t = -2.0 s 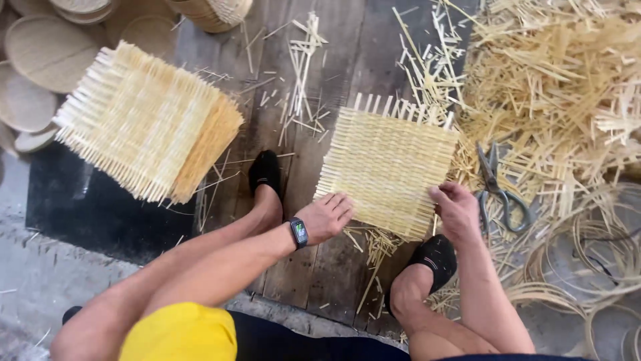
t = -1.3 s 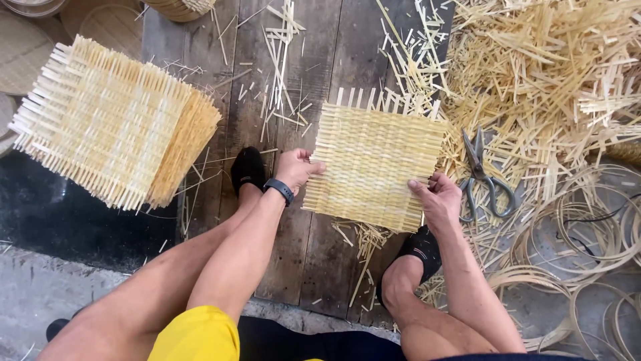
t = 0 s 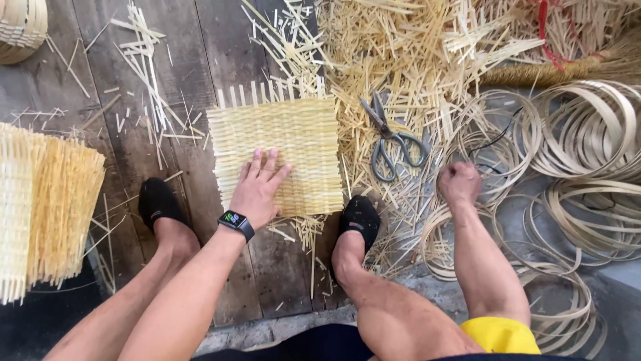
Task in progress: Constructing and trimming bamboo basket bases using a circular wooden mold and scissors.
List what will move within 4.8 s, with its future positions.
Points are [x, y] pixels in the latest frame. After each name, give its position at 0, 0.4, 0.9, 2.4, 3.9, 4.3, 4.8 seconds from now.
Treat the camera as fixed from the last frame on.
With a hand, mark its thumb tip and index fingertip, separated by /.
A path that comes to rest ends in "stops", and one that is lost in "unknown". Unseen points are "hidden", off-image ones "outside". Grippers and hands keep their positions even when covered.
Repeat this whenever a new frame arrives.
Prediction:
pale woven bamboo mat: [275, 155] [249, 181] stops
thin bamboo hoop: [486, 160] [363, 155] [300, 286] [270, 166] [287, 167] stops
left hand: [279, 209]/[289, 163] [298, 167]/[290, 115] [209, 160]/[279, 196] [189, 152]/[197, 177] [240, 172]/[239, 170] stops
right hand: [440, 170]/[449, 168] [426, 166]/[422, 166] [272, 221]/[273, 212] [348, 140]/[344, 173] [326, 154]/[332, 146] [325, 155]/[333, 147] [323, 161]/[329, 154]

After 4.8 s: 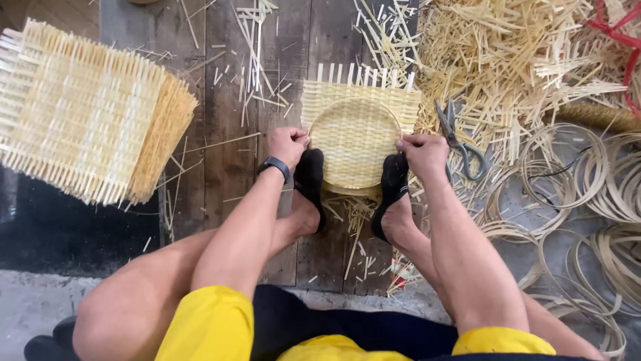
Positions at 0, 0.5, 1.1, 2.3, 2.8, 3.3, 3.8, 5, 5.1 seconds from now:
pale woven bamboo mat: [358, 135] [371, 123] [369, 124] [364, 126] [355, 130] [358, 134] [374, 111] [379, 136] [381, 135]
thin bamboo hoop: [356, 145] [365, 140] [362, 144] [360, 144] [352, 144] [352, 142] [357, 118] [356, 149] [358, 148]
large dark-handled scissors: [456, 145] [456, 145] [456, 145] [456, 145] [456, 145] [456, 145] [456, 145] [458, 201] [462, 153]
left hand: [308, 138]/[307, 135] [363, 97]/[361, 97] [359, 98]/[359, 93] [353, 97]/[357, 93] [349, 90]/[346, 96] [344, 86]/[333, 105] [364, 101]/[349, 82] [366, 163]/[350, 115] [365, 172]/[362, 118]
right hand: [398, 144]/[404, 139] [328, 181]/[333, 145] [329, 181]/[332, 149] [348, 169]/[343, 140] [372, 99]/[370, 111] [385, 95]/[384, 109] [487, 111]/[484, 96] [455, 202]/[454, 205] [461, 159]/[470, 159]

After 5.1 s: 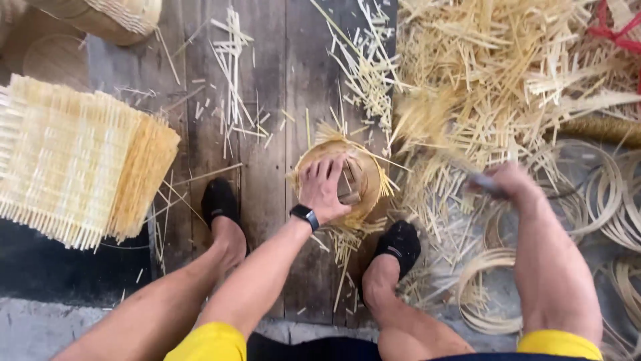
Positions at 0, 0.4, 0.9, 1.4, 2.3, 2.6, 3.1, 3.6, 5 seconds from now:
large dark-handled scissors: [473, 175] [436, 195] [414, 178] [420, 169] [407, 175] [407, 175] [405, 170] [403, 173] [399, 169]
left hand: [350, 207]/[343, 153] [362, 199]/[339, 152] [353, 213]/[366, 165] [339, 213]/[370, 175] [354, 207]/[366, 178] [345, 210]/[366, 189] [370, 213]/[365, 165] [347, 206]/[335, 152] [345, 214]/[358, 176]
right hand: [469, 185]/[481, 184] [426, 197]/[444, 203] [432, 187]/[443, 183] [429, 187]/[446, 182] [418, 186]/[436, 181] [419, 181]/[435, 175] [426, 187]/[433, 177] [413, 188]/[429, 181] [404, 183]/[428, 169]

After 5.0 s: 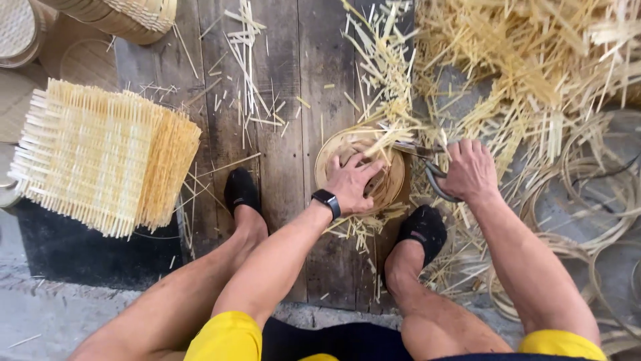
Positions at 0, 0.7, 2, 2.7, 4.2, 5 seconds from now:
pale woven bamboo mat: [361, 170] [360, 178] [376, 166] [366, 181] [368, 164] [309, 32]
thin bamboo hoop: [361, 170] [360, 178] [374, 169] [367, 182] [373, 163] [311, 32]
round wooden mold: [362, 171] [361, 179] [372, 176] [366, 182] [382, 175] [420, 181]
large dark-handled scissors: [425, 154] [414, 156] [489, 164] stops
left hand: [367, 203]/[380, 164] [351, 206]/[383, 187] [385, 133]/[384, 135] [334, 162]/[327, 160] [349, 153]/[358, 156] [276, 90]/[272, 89]
right hand: [430, 170]/[457, 153] [422, 168]/[449, 150] [411, 171]/[416, 172] [408, 186]/[412, 186] [372, 203]/[404, 155] [418, 204]/[458, 160]

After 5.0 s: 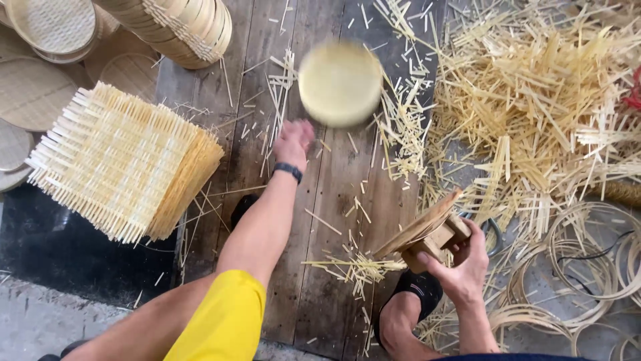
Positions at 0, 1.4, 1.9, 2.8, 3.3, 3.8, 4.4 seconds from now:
pale woven bamboo mat: [340, 83] outside stops
yellow striped woven bamboo mat: [115, 162] [116, 173] [363, 204] [369, 196] [375, 200] stops
thin bamboo hoop: hidden hidden hidden hidden [597, 277] [515, 272] [430, 318]
round wooden mold: [426, 233] [366, 198] hidden hidden hidden hidden hidden
left hand: [298, 125]/[295, 125] [103, 173]/[67, 137] [362, 244]/[388, 229] [325, 195]/[315, 179] [312, 186]/[291, 168] [471, 251]/[490, 225] [368, 183]/[371, 231]
right hand: [423, 254]/[462, 218] [408, 231]/[402, 231] [424, 209]/[415, 210] [514, 225]/[534, 228] [578, 274]/[581, 272] [570, 273]/[569, 256] [388, 229]/[386, 227]

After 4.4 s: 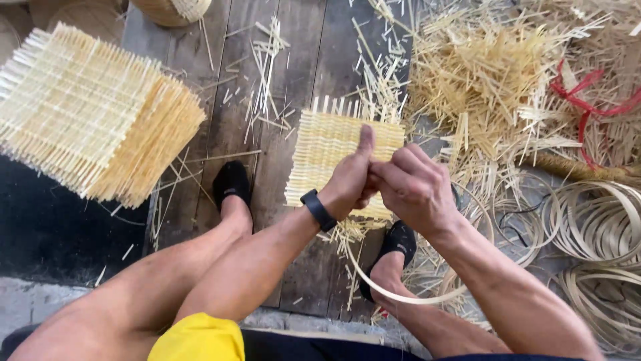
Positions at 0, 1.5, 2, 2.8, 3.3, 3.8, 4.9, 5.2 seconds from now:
yellow striped woven bamboo mat: [343, 160] [343, 160] [343, 160] [343, 160] [368, 165] [351, 181] [344, 180] [352, 168]
thin bamboo hoop: [419, 241] [344, 162] [344, 166] [345, 172] [359, 173] [346, 183] [340, 182] [348, 169]
left hand: [360, 129]/[361, 176] [303, 158]/[300, 153] [302, 164]/[298, 157] [304, 167]/[297, 163] [355, 134]/[355, 129] [348, 132]/[345, 135] [334, 129]/[318, 150] [347, 146]/[333, 141]
right hand: [378, 171]/[377, 168] [384, 167]/[391, 157] [385, 165]/[393, 161] [389, 170]/[395, 167] [328, 206]/[328, 180] [364, 139]/[365, 140] [374, 136]/[370, 155] [438, 161]/[435, 159]

